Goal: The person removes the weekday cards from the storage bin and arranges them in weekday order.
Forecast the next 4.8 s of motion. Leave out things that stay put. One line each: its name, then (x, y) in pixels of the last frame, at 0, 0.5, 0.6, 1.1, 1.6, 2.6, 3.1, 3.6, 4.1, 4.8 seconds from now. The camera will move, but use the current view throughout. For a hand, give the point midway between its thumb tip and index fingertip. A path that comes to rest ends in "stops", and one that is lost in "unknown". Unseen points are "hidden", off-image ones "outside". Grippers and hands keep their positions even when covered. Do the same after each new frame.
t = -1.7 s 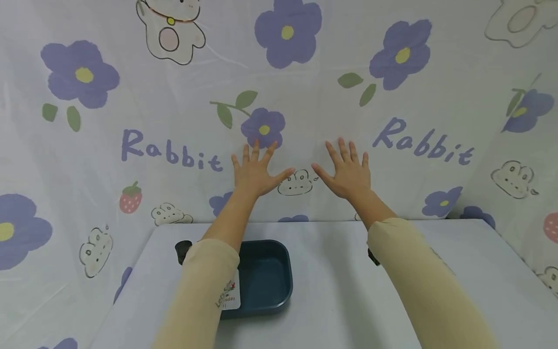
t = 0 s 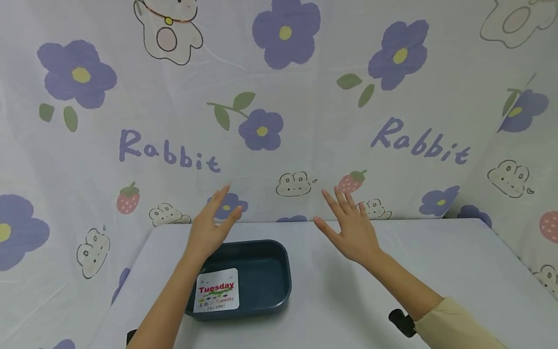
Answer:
left hand: (244, 197) (224, 225) (221, 231) (201, 252) (198, 261) (198, 265) stops

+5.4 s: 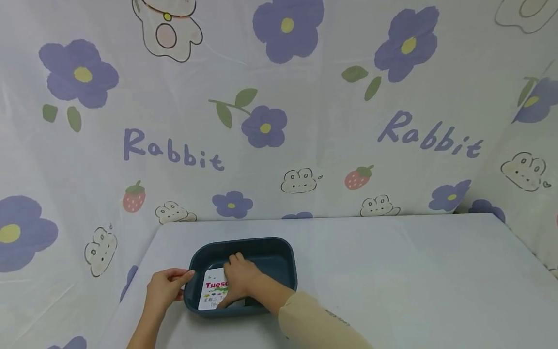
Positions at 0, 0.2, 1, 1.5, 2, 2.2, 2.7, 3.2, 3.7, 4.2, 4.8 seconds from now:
white Tuesday flashcard: (222, 288) (221, 283) (255, 250) (301, 239) (338, 239) (339, 247) (339, 263) stops
right hand: (234, 277) (232, 273) (261, 245) (303, 235) (336, 235) (338, 242) (337, 255) (336, 255) (329, 245) (308, 233) (260, 243)

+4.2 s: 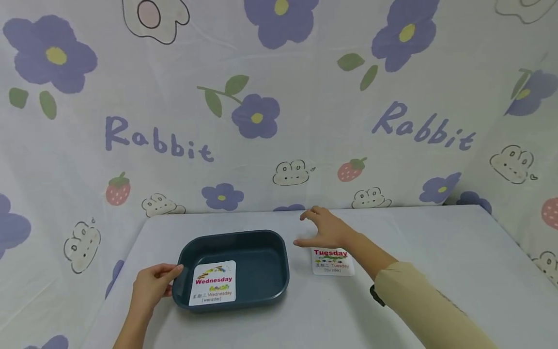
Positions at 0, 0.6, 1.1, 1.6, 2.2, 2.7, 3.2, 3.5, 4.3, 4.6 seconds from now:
white Wednesday flashcard: (214, 283) (214, 283) (214, 283) (214, 283) (213, 283) (213, 283) (214, 280) (214, 276) (221, 258) (237, 250)
right hand: (300, 227) (252, 237) (231, 250) (225, 270) (225, 272) (226, 273) (226, 269) (225, 267) (231, 251) (247, 244)

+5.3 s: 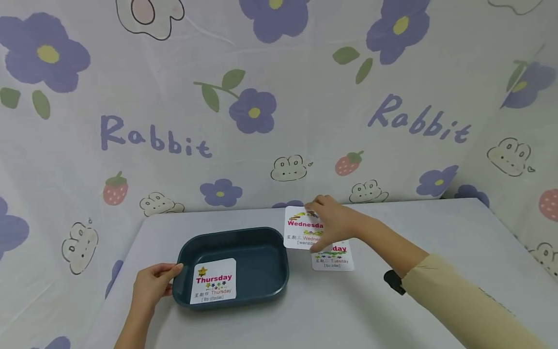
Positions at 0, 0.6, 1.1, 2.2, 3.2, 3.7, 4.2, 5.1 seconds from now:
white Wednesday flashcard: (308, 228) (353, 224) (383, 233) (378, 249) stops
right hand: (309, 223) (350, 220) (376, 229) (371, 244) (347, 220) (297, 220) (255, 228) (227, 271)

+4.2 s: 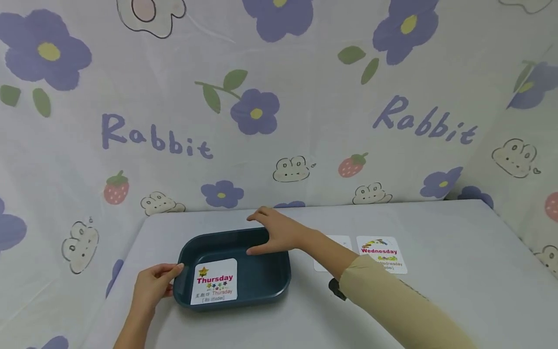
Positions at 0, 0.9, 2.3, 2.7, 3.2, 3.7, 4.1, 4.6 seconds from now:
white Thursday flashcard: (214, 281) (214, 282) (216, 281) (217, 275) (222, 266) (261, 245) (311, 236) (361, 229)
right hand: (256, 231) (227, 273) (230, 271) (229, 266) (233, 258) (266, 238) (312, 230) (357, 225)

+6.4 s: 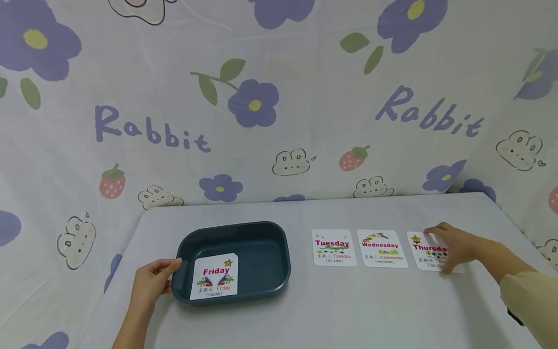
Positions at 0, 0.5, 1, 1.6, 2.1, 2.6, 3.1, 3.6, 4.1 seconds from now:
right hand: (421, 247) (421, 246) (392, 217) (323, 215) (268, 226) (241, 244) (221, 271) (222, 266) (227, 268)

